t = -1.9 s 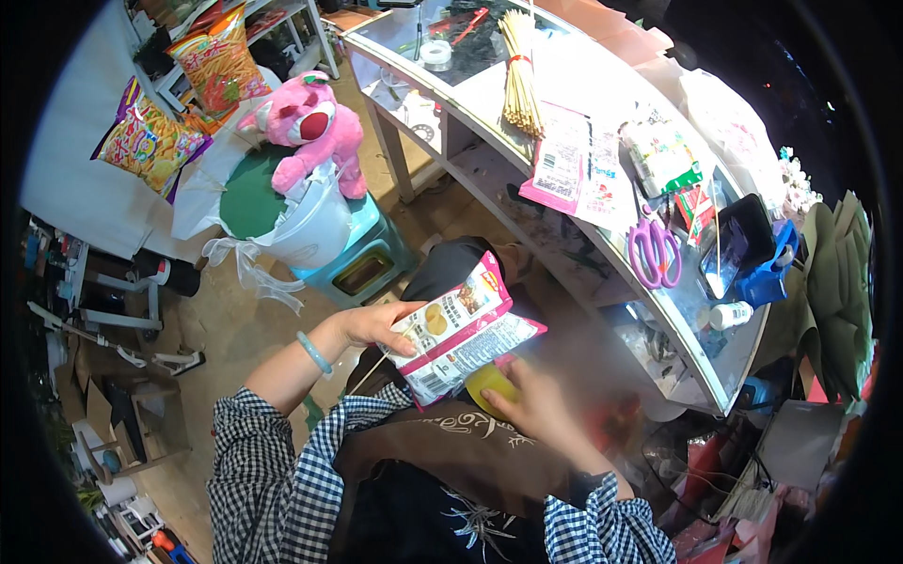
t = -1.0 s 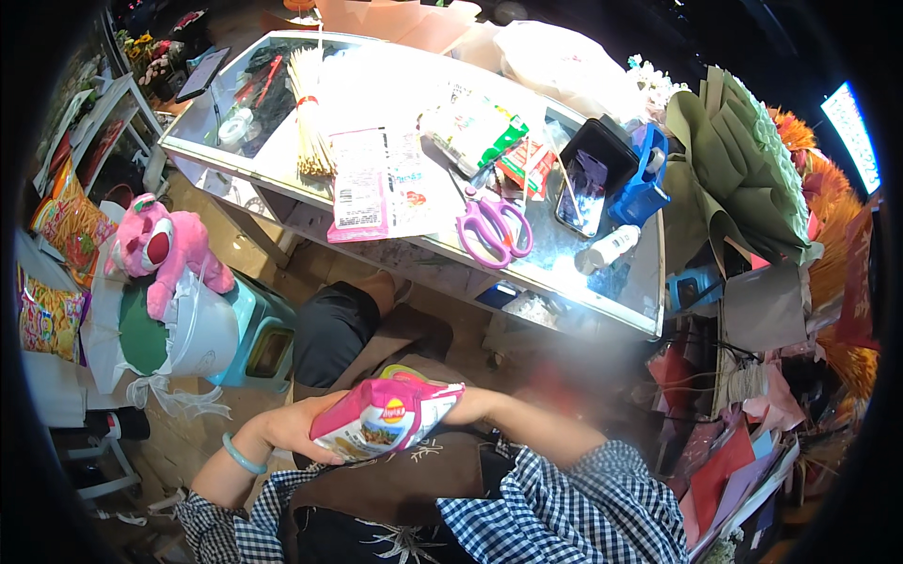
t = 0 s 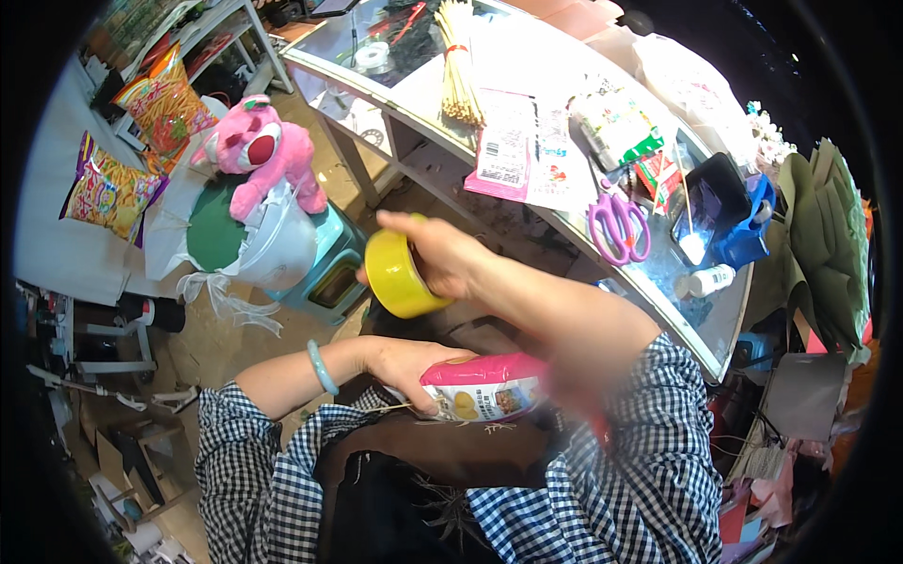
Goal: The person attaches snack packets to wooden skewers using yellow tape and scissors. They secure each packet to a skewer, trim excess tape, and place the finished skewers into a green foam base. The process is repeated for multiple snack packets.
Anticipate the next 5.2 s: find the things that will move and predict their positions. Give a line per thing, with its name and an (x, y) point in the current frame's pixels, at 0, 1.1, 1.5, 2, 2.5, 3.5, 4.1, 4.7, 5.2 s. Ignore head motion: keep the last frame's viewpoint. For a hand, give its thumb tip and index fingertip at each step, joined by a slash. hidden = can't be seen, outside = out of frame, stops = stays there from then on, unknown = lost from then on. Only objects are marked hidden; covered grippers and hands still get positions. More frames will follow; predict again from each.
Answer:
pink Lay's chip bag: (484, 389) (405, 351) (442, 323) (422, 314) (425, 310) (392, 293) (393, 312) (376, 350) (379, 328)
yellow tape roll: (402, 271) (345, 288) (349, 363) (367, 355) (360, 340) (459, 372) stops
wooden skewer: (392, 407) hidden hidden hidden hidden (339, 371) (345, 361) (353, 393) (339, 384)
left hand: (434, 422)/(490, 373) (400, 361)/(374, 338) (386, 346)/(372, 329) (392, 333)/(385, 321) (376, 329)/(375, 320) (354, 309)/(357, 293) (351, 330)/(342, 322) (353, 385)/(365, 360) (355, 385)/(339, 309)
right hand: (381, 212)/(370, 247) (335, 251)/(318, 267) (341, 385)/(331, 384) (352, 374)/(348, 378) (341, 347)/(335, 348) (439, 370)/(459, 377) (437, 371)/(452, 376) (429, 383)/(447, 372) (432, 382)/(451, 374)

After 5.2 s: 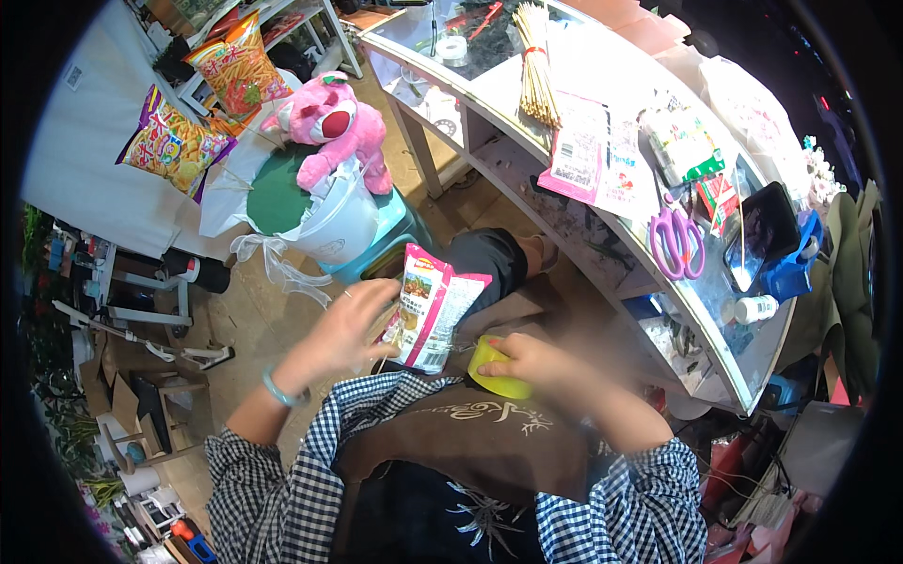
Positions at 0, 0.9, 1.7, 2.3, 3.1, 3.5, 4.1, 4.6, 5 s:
pink Lay's chip bag: (433, 310) (457, 262) (459, 269) (475, 267) (430, 179) (457, 212) (416, 255) (456, 228) (465, 312)
yellow tape roll: (501, 367) (442, 300) (426, 207) (447, 201) (390, 103) (430, 149) (474, 206) (448, 159) (464, 264)
wooden skewer: (384, 360) hidden hidden hidden hidden hidden (363, 306) (350, 352) (362, 353)
wooden skewer: hidden hidden (660, 164) (673, 387) (454, 298) (447, 339) (446, 350) (388, 322) (398, 387)
left hand: (399, 363)/(396, 286) (427, 290)/(423, 263) (391, 207)/(412, 199) (416, 197)/(439, 198) (346, 111)/(376, 109) (393, 152)/(414, 150) (454, 209)/(447, 195) (412, 159)/(435, 154) (434, 269)/(442, 246)
right hand: (477, 370)/(495, 366) (553, 123)/(566, 124) (677, 162)/(679, 162) (809, 287)/(802, 267) (454, 259)/(441, 261) (443, 270)/(439, 280) (451, 293)/(451, 297) (420, 273)/(417, 277) (430, 337)/(430, 342)

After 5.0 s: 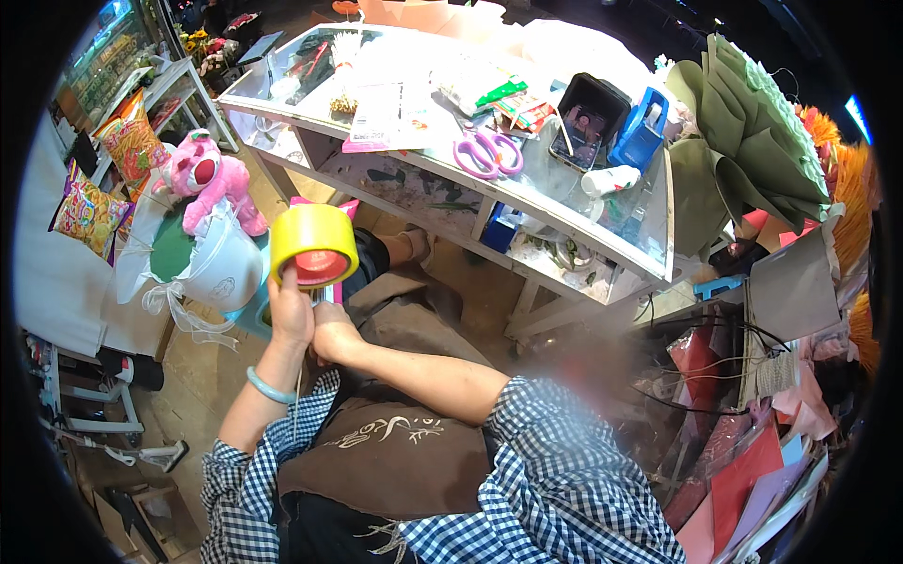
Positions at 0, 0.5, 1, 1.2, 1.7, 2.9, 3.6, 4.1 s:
pink Lay's chip bag: (327, 289) (315, 251) (323, 256) (325, 258) (328, 247) stops
yellow tape roll: (313, 245) (373, 301) (379, 309) (379, 306) (374, 304) (382, 269) (368, 305) (375, 297)
wooden skewer: (251, 351) (264, 350) (263, 359) (269, 367) (250, 348) (262, 341) (260, 342) (268, 341)
wooden skewer: (299, 388) hidden hidden hidden hidden (332, 314) (340, 301) hidden
left hand: (287, 253)/(293, 238) (359, 300)/(346, 262) (368, 313)/(370, 280) (357, 330)/(356, 303) (346, 310)/(314, 256) (321, 353)/(319, 322) (334, 329)/(331, 316) (335, 339)/(336, 298)
right hand: (312, 330)/(315, 336) (375, 347)/(372, 350) (369, 322)/(376, 293) (373, 317)/(378, 297) (365, 308)/(373, 297) (364, 251)/(375, 254) (358, 293)/(368, 292) (367, 280)/(372, 284)

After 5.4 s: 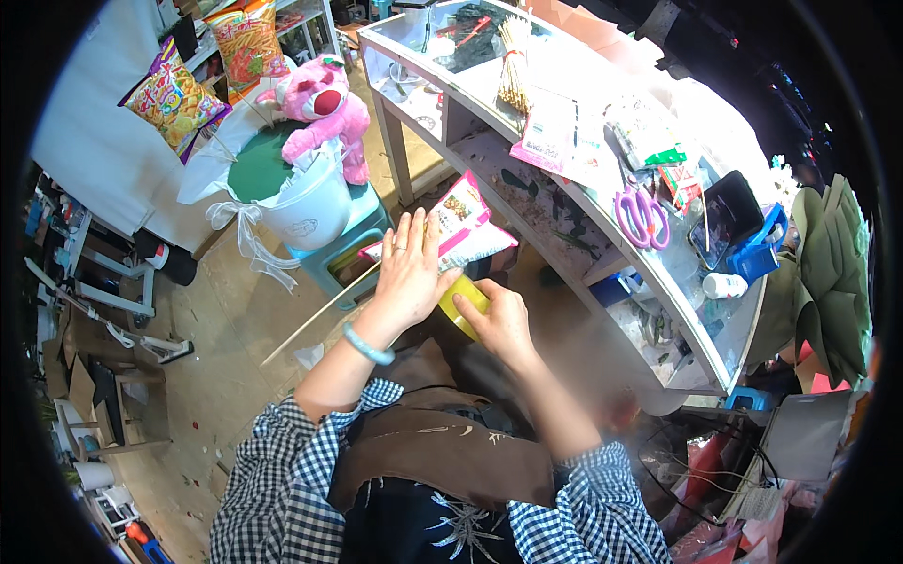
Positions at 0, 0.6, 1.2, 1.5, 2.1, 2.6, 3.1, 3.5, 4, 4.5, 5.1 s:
pink Lay's chip bag: (459, 230) (448, 237) (437, 232) (434, 239) (423, 232) (423, 246) (426, 242) (430, 247) (458, 275) (460, 275) (495, 287)
yellow tape roll: (466, 305) (470, 300) (457, 282) (459, 282) (438, 286) (451, 295) (412, 321) (420, 327) (423, 352) (422, 348) (432, 349)
purple scissors: (641, 216) (641, 216) (641, 216) (641, 216) (641, 216) (641, 216) (641, 216) (641, 216) (634, 211) (651, 330) (547, 394)
wooden skewer: (319, 313) (324, 315) (355, 325) (348, 328) (314, 320) (323, 314) (314, 296) (319, 289) (348, 261) (355, 234) (427, 212)
wooden skewer: hidden (382, 342) (363, 323) (361, 325) (334, 320) (332, 323) (312, 313) (324, 309) (330, 280) (324, 282) (346, 283)
left hand: (452, 273)/(427, 210) (447, 264)/(410, 203) (432, 254)/(427, 205) (427, 243)/(442, 232) (422, 253)/(398, 206) (412, 237)/(412, 215) (361, 307)/(387, 309) (398, 289)/(417, 301) (431, 309)/(440, 307) (428, 314)/(437, 303) (449, 325)/(458, 303)
right hand: (457, 298)/(470, 286) (464, 300)/(483, 283) (440, 273)/(472, 276) (443, 270)/(475, 276) (429, 280)/(441, 250) (442, 291)/(457, 263) (423, 335)/(428, 273) (410, 373)/(398, 312) (639, 228)/(653, 209) (621, 351)/(628, 292) (518, 391)/(530, 362)

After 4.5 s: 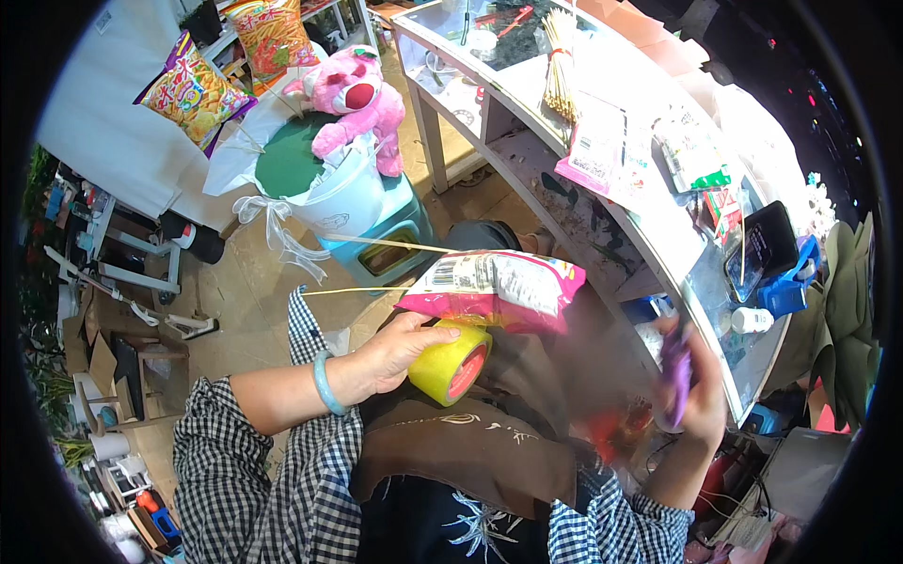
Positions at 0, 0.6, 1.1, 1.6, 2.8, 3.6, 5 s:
pink Lay's chip bag: (494, 290) (528, 306) (507, 325) (476, 245) (512, 278) (547, 310) (566, 290)
yellow tape roll: (451, 361) (460, 363) (433, 373) (460, 329) (484, 357) (478, 381) (418, 370)
purple scissors: (676, 369) (568, 414) (555, 413) (548, 365) (537, 365) hidden (461, 384)
wooden skewer: (388, 243) (464, 225) (431, 228) (374, 236) (371, 230) (456, 208) (438, 263)
wooden skewer: (356, 290) (378, 294) (367, 291) (368, 316) (346, 320) (387, 253) (441, 267)
left hand: (460, 330)/(469, 315) (480, 343)/(490, 318) (464, 339)/(476, 322) (443, 306)/(455, 289) (473, 315)/(480, 291) (509, 332)/(522, 303) (514, 289)/(524, 255)
right hand: (644, 387)/(660, 328) (540, 410)/(555, 379) (540, 412)/(553, 383) (533, 357)/(536, 340) (516, 355)/(519, 343) (559, 403)/(547, 359) (454, 400)/(458, 367)

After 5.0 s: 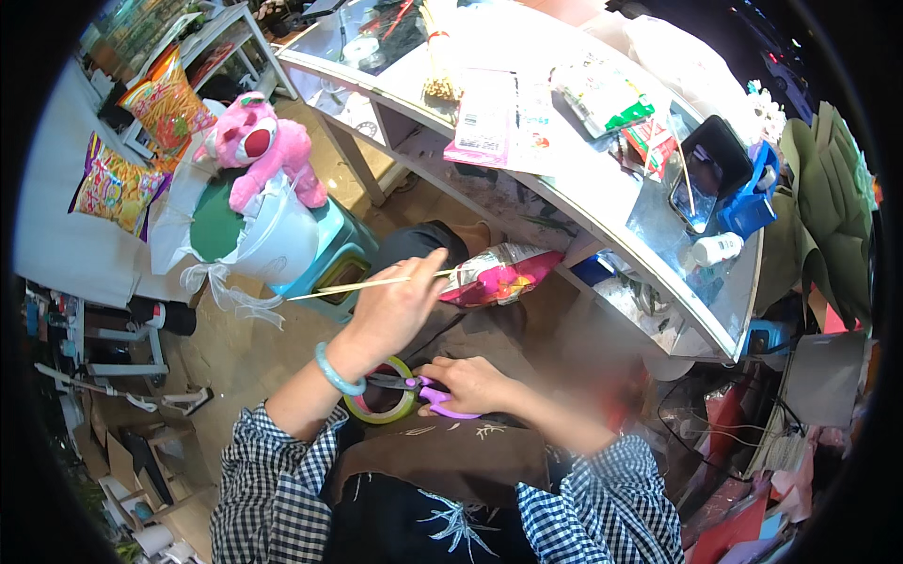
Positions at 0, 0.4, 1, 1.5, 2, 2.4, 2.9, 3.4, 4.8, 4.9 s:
pink Lay's chip bag: (497, 275) (504, 271) (479, 257) (448, 247) (453, 236) (468, 249) (462, 279) (465, 285) (352, 142) (361, 116)
purple scissors: (427, 393) (492, 383) (732, 307) (736, 314) stops
wooden skewer: (360, 285) (365, 290) (359, 283) (344, 281) (310, 287) (333, 279) (337, 299) (333, 301) hidden hidden
wooden skewer: (364, 288) (338, 313) (373, 307) (388, 308) hidden hidden hidden hidden (337, 274) (338, 265)
left hand: (443, 289)/(443, 253) (395, 284)/(401, 281) (361, 279)/(370, 290) (352, 269)/(363, 277) (417, 247)/(408, 222) (469, 273)/(447, 238) (460, 276)/(449, 252) (448, 275)/(446, 267) (301, 241)/(317, 217) (310, 242)/(330, 223)
right hand: (424, 411)/(421, 377) (493, 400)/(493, 362) (742, 310)/(753, 300) (471, 268)/(455, 230) (426, 298)/(436, 248) (433, 333)/(430, 323) (479, 222)/(473, 234) (491, 218)/(484, 223) (350, 202)/(361, 172) (354, 172)/(362, 152)

